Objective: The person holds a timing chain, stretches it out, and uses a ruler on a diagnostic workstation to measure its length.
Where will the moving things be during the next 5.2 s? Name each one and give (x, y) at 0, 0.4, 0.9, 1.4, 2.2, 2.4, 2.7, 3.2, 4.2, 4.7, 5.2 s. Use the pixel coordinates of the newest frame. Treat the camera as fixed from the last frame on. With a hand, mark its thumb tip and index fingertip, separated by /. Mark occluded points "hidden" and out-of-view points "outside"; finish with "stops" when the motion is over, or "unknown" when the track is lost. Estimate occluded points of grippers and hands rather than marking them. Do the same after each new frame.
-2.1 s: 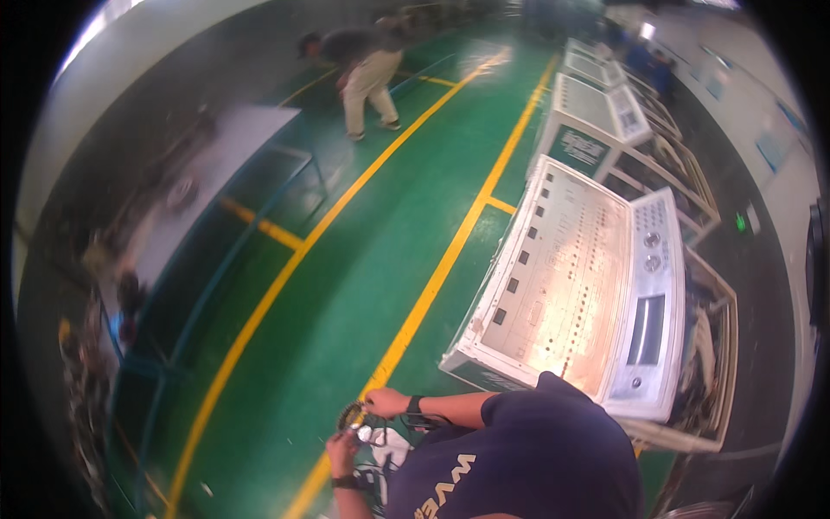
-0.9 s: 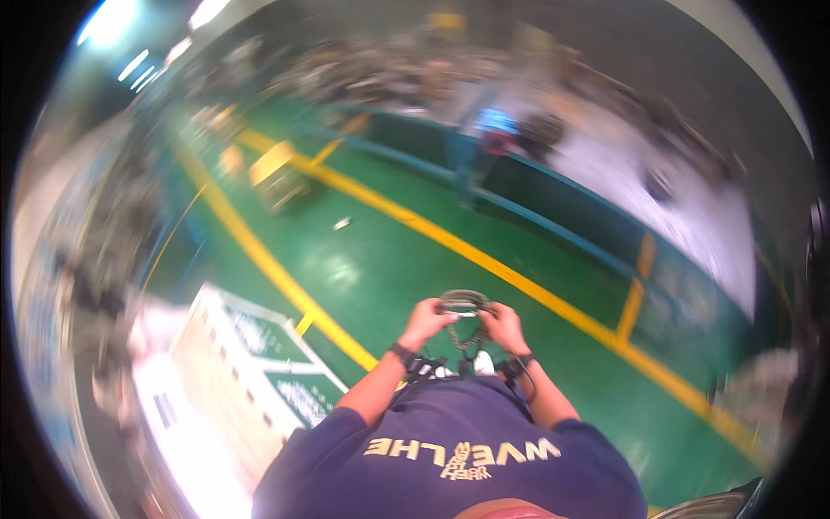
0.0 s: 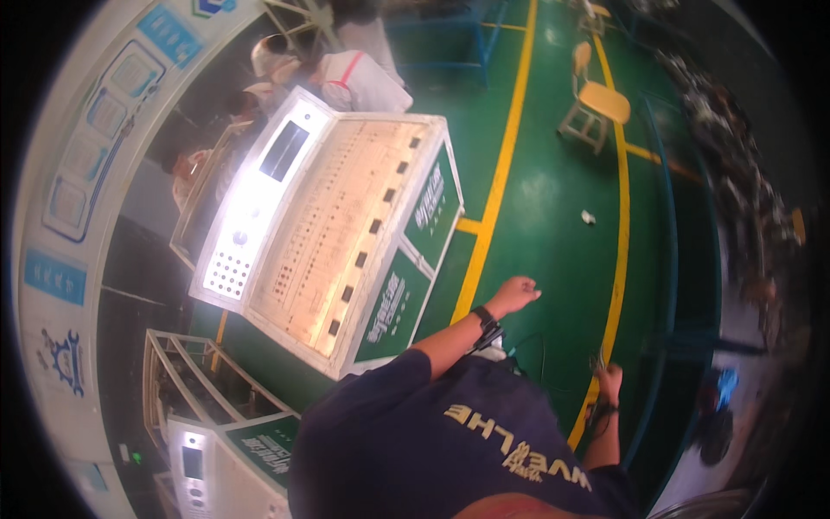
metal timing chain: (598, 367) (613, 266) (609, 158) (598, 146) (601, 76) (581, 33) (576, 16) (563, 0) outside outside outside
left hand: (537, 294)/(533, 286) (485, 258)/(482, 262) (533, 164)/(531, 170) (535, 142)/(534, 149) (533, 80)/(534, 86) (530, 68)/(530, 74) (539, 38)/(534, 42) (549, 12)/(549, 14) outside outside outside
right hand: (595, 368)/(599, 372) (591, 365)/(592, 369) (610, 169)/(612, 180) (607, 163)/(608, 172) (609, 75)/(614, 85) (596, 39)/(598, 46) outside/(575, 4) outside (538, 7)/(539, 12) outside outside

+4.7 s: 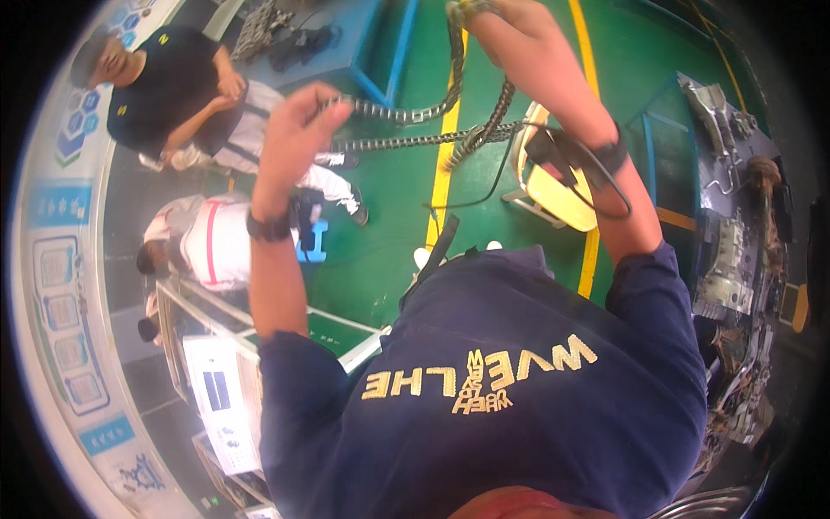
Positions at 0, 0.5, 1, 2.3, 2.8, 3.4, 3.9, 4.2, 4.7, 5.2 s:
metal timing chain: (434, 114) (445, 115) (457, 122) (466, 114) (422, 120) (331, 209) (274, 285) (254, 339) (236, 387) (247, 405)
left hand: (349, 109)/(345, 114) (334, 96)/(348, 96) (386, 86)/(393, 77) (330, 94)/(351, 87) (298, 148)/(300, 136) (246, 233)/(248, 231) (259, 340)/(256, 342) (272, 383)/(273, 386) (276, 430)/(280, 433) (284, 448)/(291, 451)
right hand: (465, 21)/(470, 42) (506, 30)/(507, 52) (474, 73)/(454, 94) (582, 25)/(573, 25) (530, 41)/(523, 34) (416, 156)/(417, 151) (275, 198)/(277, 192) (212, 273)/(210, 266) (186, 348)/(184, 346) (211, 396)/(210, 394)

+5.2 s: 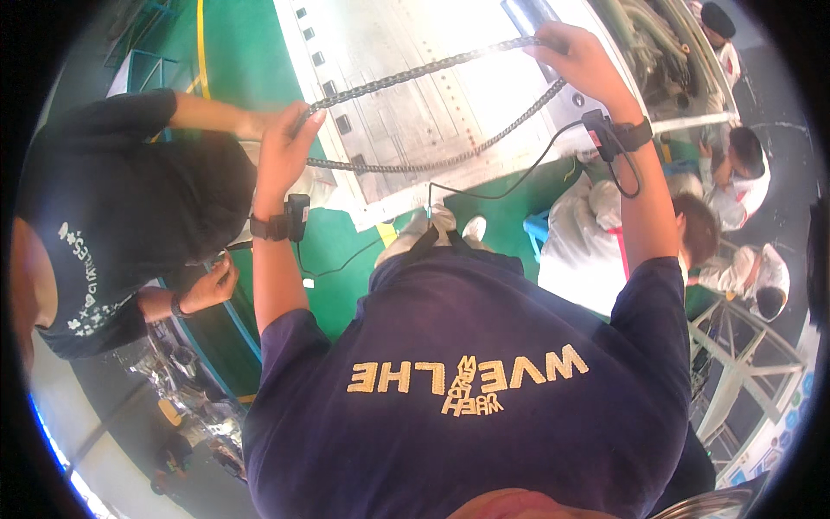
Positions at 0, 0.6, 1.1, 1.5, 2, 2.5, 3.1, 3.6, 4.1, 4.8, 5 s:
metal timing chain: (434, 112) (424, 24) (443, 84) (437, 84) (437, 91) (436, 93) (435, 92) (447, 97) (451, 104) (449, 95) (446, 94)
left hand: (316, 116)/(312, 109) (361, 66)/(356, 61) (401, 150)/(407, 146) (420, 155)/(422, 143) (431, 170)/(438, 158) (435, 180)/(446, 167) (427, 162)/(424, 159) (443, 178)/(449, 169) (451, 187)/(459, 172) (459, 191)/(464, 177) (460, 192)/(460, 178)
right hand: (531, 54)/(540, 49) (516, 24)/(523, 16) (523, 125)/(523, 120) (517, 129)/(516, 125) (506, 143)/(498, 141) (505, 165)/(490, 161) (502, 164)/(489, 154) (511, 169)/(496, 159) (513, 172)/(495, 164) (511, 175)/(493, 162) (509, 177)/(492, 165)

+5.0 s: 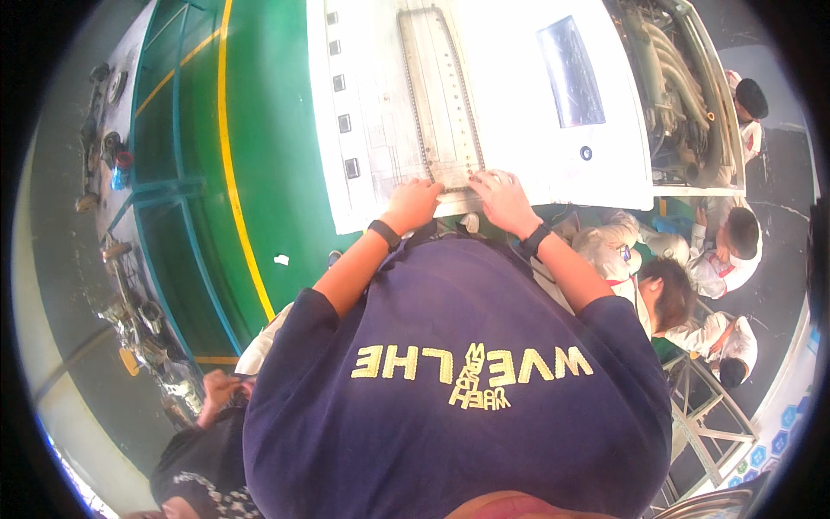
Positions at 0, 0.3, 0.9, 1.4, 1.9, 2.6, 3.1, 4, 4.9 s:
metal timing chain: (440, 99) (440, 96) (439, 98) (435, 101) (438, 98) (460, 123) (515, 77) (497, 8) outside
left hand: (434, 203)/(438, 188) (434, 207)/(438, 190) (436, 210)/(442, 192) (440, 209)/(437, 198) (449, 203)/(441, 190) (472, 211)/(470, 197) unknown
right hand: (488, 197)/(472, 181) (485, 200)/(472, 184) (478, 208)/(466, 190) (478, 207)/(467, 193) (468, 203)/(466, 194) (498, 206)/(506, 201) unknown

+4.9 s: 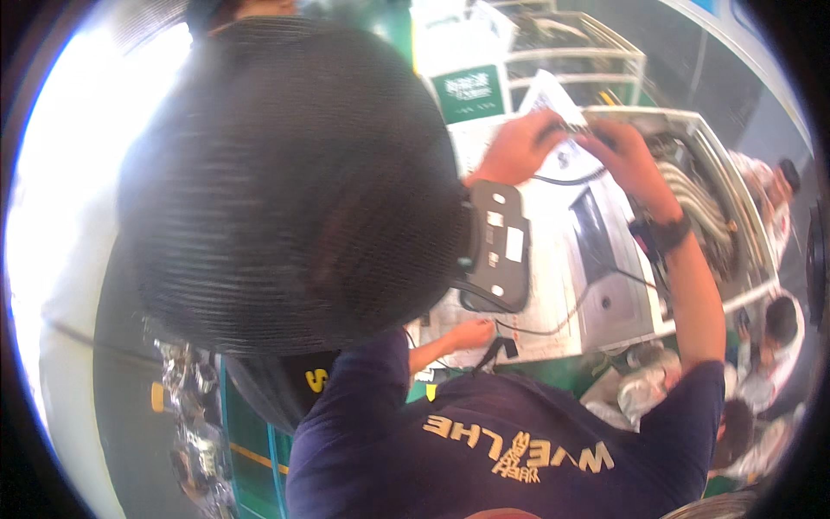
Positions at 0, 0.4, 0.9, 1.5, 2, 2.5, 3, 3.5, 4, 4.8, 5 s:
metal timing chain: (572, 158) (571, 220) (554, 194) (514, 223) (514, 239) (517, 253) (510, 261) (519, 300) (514, 276) (545, 229) (541, 242)
left hand: (565, 137)/(560, 125) (556, 138)/(554, 131) (543, 115)/(534, 105) (513, 274)/(506, 269) (522, 301)/(510, 302) (521, 310)/(512, 304) (503, 325)/(501, 311) (503, 316)/(501, 311) (500, 326)/(500, 324) (513, 119)/(519, 118) (507, 135)/(507, 126)
right hand: (578, 136)/(588, 140) (574, 137)/(574, 140) (551, 118)/(559, 118) (526, 272)/(532, 268) (530, 298)/(535, 296) (528, 308)/(526, 304) (526, 337)/(523, 331) (522, 332)/(519, 329) (517, 336)/(517, 333) (515, 116)/(520, 114) (508, 121)/(514, 124)

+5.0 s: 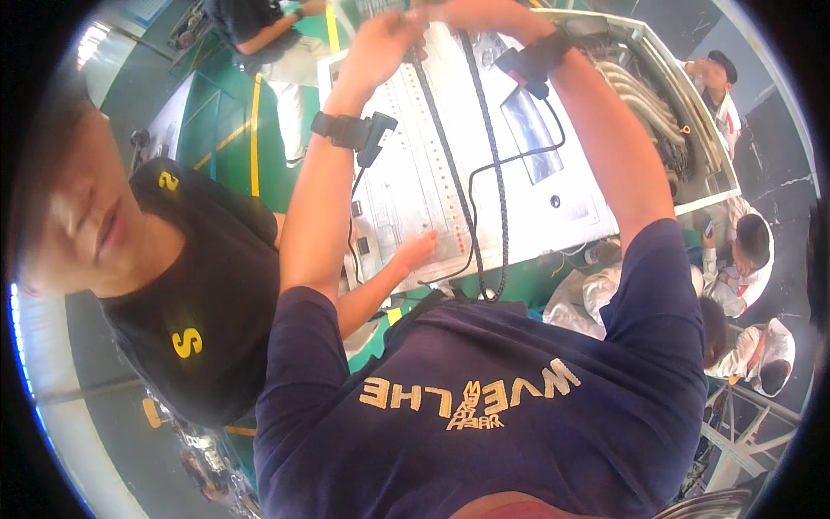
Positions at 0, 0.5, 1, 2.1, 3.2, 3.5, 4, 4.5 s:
metal timing chain: (468, 143) (408, 47) (428, 118) (433, 145) (416, 57) (423, 126) (432, 141) (434, 150)
left hand: (414, 35)/(414, 26) (399, 51)/(401, 39) (434, 172)/(436, 167) (452, 186)/(451, 174) (404, 57)/(403, 48) (432, 178)/(432, 175) (443, 208)/(447, 204) (439, 224)/(451, 215)
right hand: (409, 17)/(419, 20) (403, 51)/(405, 35) (442, 170)/(447, 165) (456, 186)/(464, 177) (419, 53)/(434, 47) (452, 177)/(454, 170) (465, 211)/(462, 201) (470, 218)/(459, 211)

